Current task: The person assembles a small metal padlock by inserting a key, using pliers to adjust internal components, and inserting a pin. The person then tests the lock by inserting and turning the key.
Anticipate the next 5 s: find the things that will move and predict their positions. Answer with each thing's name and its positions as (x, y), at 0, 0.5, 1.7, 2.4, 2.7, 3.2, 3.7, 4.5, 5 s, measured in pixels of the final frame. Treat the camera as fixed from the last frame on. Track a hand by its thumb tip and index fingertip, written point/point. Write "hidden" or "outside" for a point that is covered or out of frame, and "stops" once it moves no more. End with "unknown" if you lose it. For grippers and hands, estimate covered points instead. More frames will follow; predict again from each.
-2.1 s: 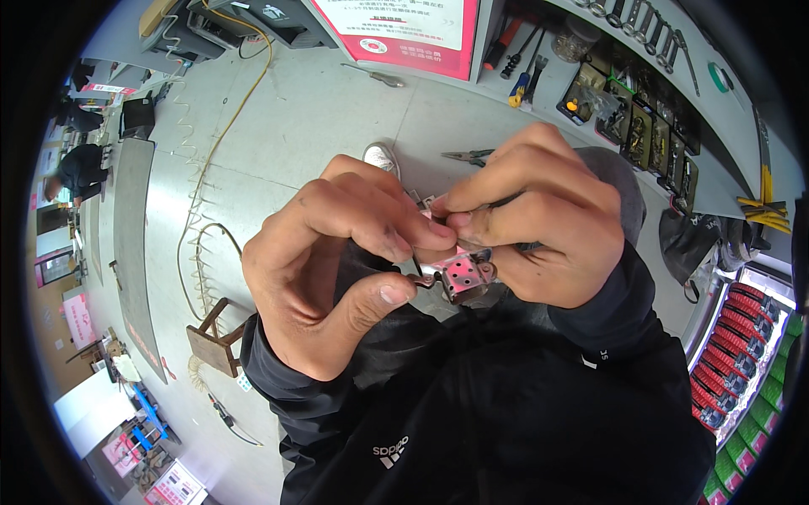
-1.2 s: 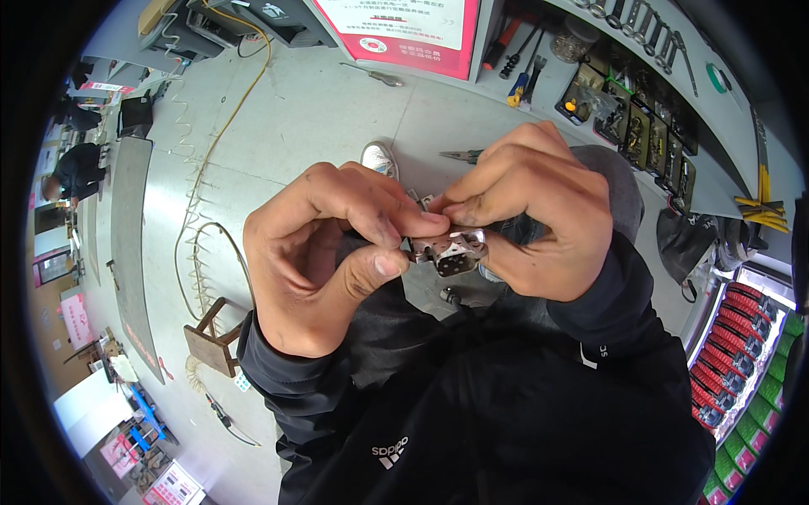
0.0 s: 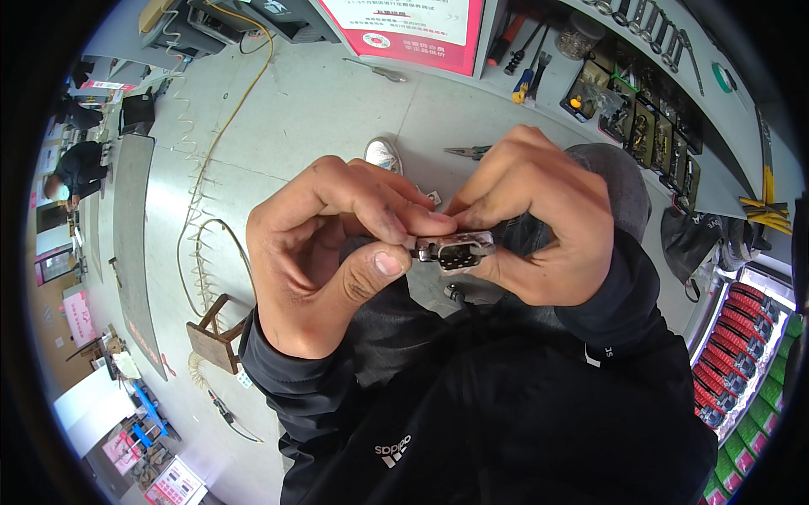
silver metal lighter insert: (455, 249) (445, 217) (416, 188) (414, 195) stops
small white felt pad: hidden (447, 264) (462, 209) (458, 217) (461, 216) (459, 216) stops
left hand: (424, 262)/(381, 230) (393, 204)/(381, 159) (408, 191)/(379, 157) (399, 194)/(378, 156) (407, 193)/(382, 152) (405, 197)/(379, 160) (403, 197)/(378, 160) unknown
right hand: (449, 264)/(477, 226) (442, 236)/(452, 213) (475, 182)/(477, 179) (468, 186)/(475, 182) (469, 192)/(478, 180) (469, 197)/(476, 179) stops

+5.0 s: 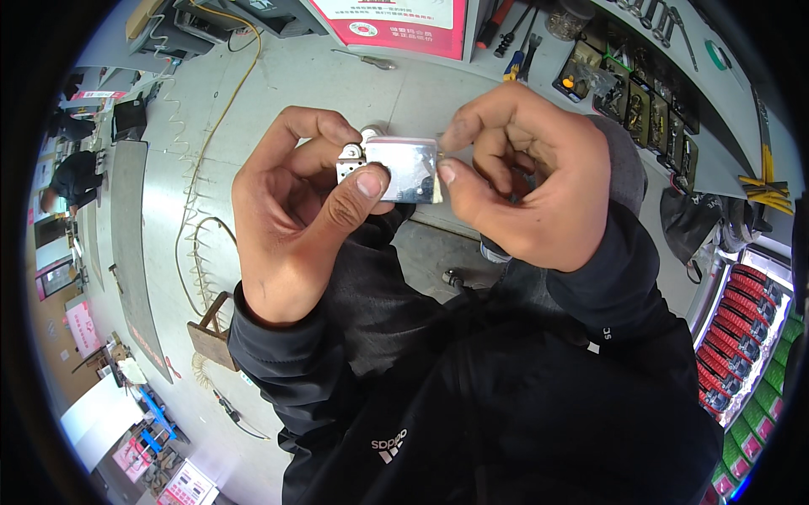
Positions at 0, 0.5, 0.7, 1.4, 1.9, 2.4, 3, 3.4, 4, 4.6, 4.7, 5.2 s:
silver metal lighter insert: (393, 169) (391, 171) (392, 171) (386, 169) (385, 168) (377, 173) (356, 183) (321, 210) (295, 287) (296, 326) (298, 324) (304, 331)
thin spring with brass screw: hidden hidden (442, 145) (445, 153) (453, 149) (452, 150) (449, 164) (502, 202) hidden hidden hidden hidden
small white felt pad: (437, 191) (437, 191) (438, 193) (432, 193) (430, 192) (422, 196) (404, 201) (358, 216) (315, 285) (319, 334) (323, 331) (327, 364)
left hand: (375, 170)/(353, 132) (381, 171)/(351, 139) (379, 171)/(350, 139) (371, 166)/(352, 138) (370, 167)/(351, 135) (358, 174)/(342, 140) (333, 183)/(324, 148) (290, 221)/(292, 173) (264, 309)/(266, 267) (265, 342)/(262, 289) (269, 339)/(265, 285) (286, 357)/(278, 293)
right hand: (449, 172)/(456, 151) (443, 169)/(455, 159) (456, 169)/(462, 156) (464, 172)/(470, 147) (478, 167)/(480, 143) (485, 167)/(485, 151) (508, 173)/(504, 153) (532, 213)/(542, 207) (454, 247)/(461, 246) (338, 358)/(342, 311) (330, 384)/(326, 352) (333, 374)/(336, 365)

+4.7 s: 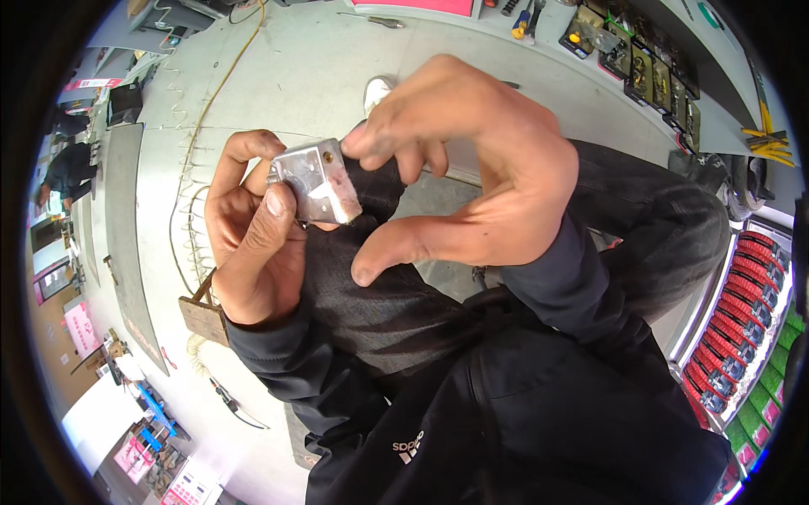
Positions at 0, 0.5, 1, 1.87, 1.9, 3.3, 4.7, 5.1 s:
silver metal lighter insert: (312, 182) (322, 180) (324, 172) (336, 183) (337, 182) (309, 180) (313, 187) (280, 204)
small white felt pad: (345, 194) (359, 193) (353, 176) (366, 169) (365, 167) (396, 189) (446, 242) (465, 238)
left hand: (270, 190)/(275, 137) (291, 209)/(293, 135) (298, 191)/(317, 131) (308, 194)/(326, 134) (307, 195)/(327, 134) (297, 224)/(304, 151) (259, 155)/(337, 127) (249, 172)/(311, 141)
right hand: (356, 244)/(370, 144) (364, 222)/(376, 188) (363, 190)/(382, 161) (391, 154)/(404, 145) (389, 154)/(404, 144) (404, 205)/(436, 201) (452, 242)/(463, 241) (462, 212)/(468, 210)

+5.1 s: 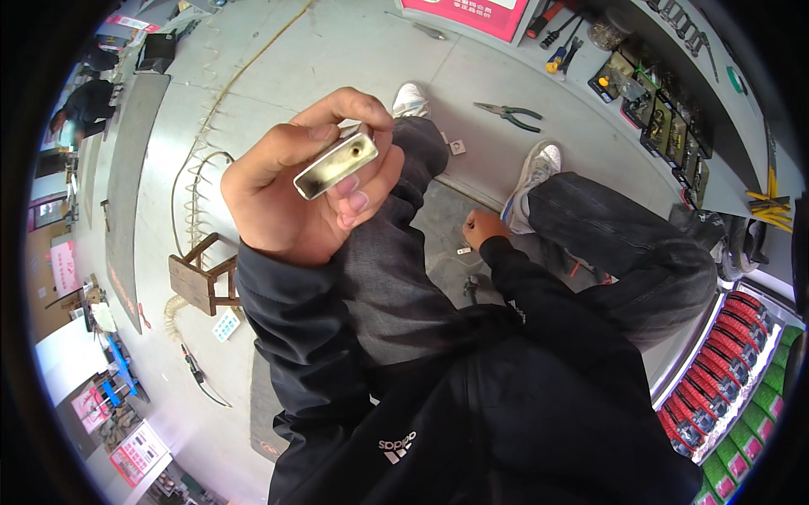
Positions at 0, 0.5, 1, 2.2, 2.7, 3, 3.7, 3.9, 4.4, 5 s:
silver metal lighter insert: (336, 160) (375, 165) (413, 155) (460, 143) (501, 173) (504, 198) (502, 231) (504, 234) (507, 222) (479, 194)
left hand: (315, 123)/(380, 112) (341, 123)/(406, 116) (370, 126)/(427, 110) (455, 153)/(437, 91) (489, 193)/(476, 151) (498, 222)/(486, 174) (503, 276)/(486, 197) (494, 259)/(483, 196) (486, 235)/(468, 190) (441, 146)/(462, 146)
right hand: (466, 227)/(472, 226) (483, 198)/(488, 199) (470, 178)/(480, 160) (504, 170)/(515, 129) (510, 191)/(507, 155) (496, 214)/(511, 174) (484, 245)/(516, 208) (485, 251)/(518, 217) (477, 258)/(510, 205) (440, 261)/(527, 145)

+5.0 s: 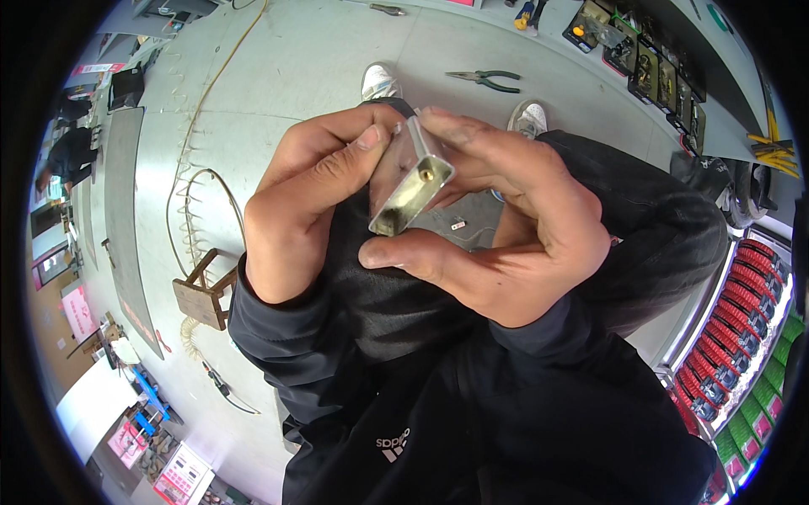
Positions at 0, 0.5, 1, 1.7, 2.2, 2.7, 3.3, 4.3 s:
silver metal lighter insert: (408, 179) (420, 177) (426, 160) (381, 124) (387, 199) (463, 243) (469, 229) (455, 221)
thin spring with brass screw: hidden hidden hidden hidden hidden (569, 231) (558, 208) (553, 203)
left hand: (355, 135)/(391, 125) (362, 160)/(392, 136) (414, 139)/(424, 123) (349, 114)/(370, 116) (362, 199)/(376, 157) (457, 225)/(461, 191) (471, 206)/(466, 180) (456, 202)/(439, 179)
right hand: (379, 262)/(443, 109) (379, 256)/(446, 130) (485, 173)/(476, 99) (465, 196)/(465, 190) (482, 132)/(485, 130) (618, 239)/(615, 206) (608, 227)/(618, 186) (585, 217)/(624, 166)

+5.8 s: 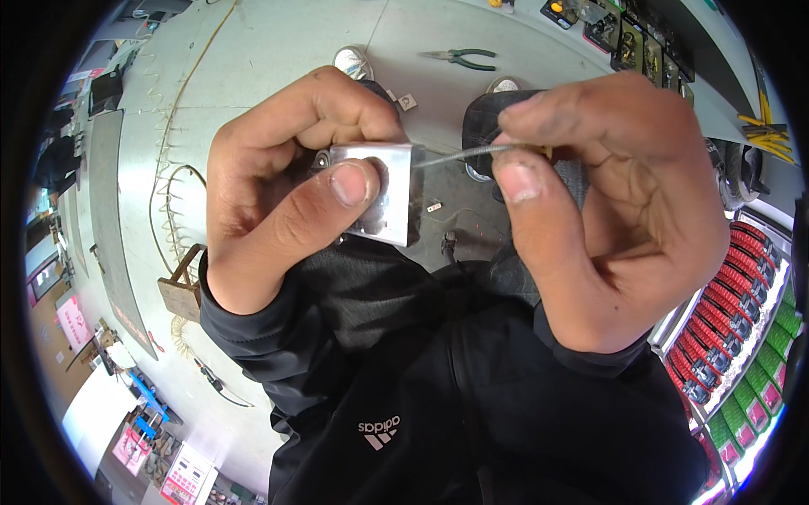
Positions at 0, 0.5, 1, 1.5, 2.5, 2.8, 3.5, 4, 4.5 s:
silver metal lighter insert: (375, 192) (368, 139) (365, 155) (372, 137) (398, 163) (391, 162) (354, 108) (347, 114) (410, 173)
thin spring with brass screw: (483, 150) (473, 122) (454, 134) (471, 113) (460, 140) (465, 144) (555, 154) hidden hidden
left hand: (364, 188)/(373, 144) (369, 139)/(387, 88) (372, 160)/(386, 93) (359, 136)/(366, 69) (388, 167)/(389, 105) (388, 178)/(390, 110) (368, 127)/(359, 58) (348, 140)/(320, 85) (394, 194)/(379, 136)
right hand: (523, 164)/(532, 117) (504, 139)/(501, 109) (473, 140)/(487, 127) (510, 140)/(527, 97) (490, 168)/(491, 124) (495, 170)/(489, 121) (624, 156)/(596, 115) (454, 183)/(459, 183) (494, 170)/(458, 138)

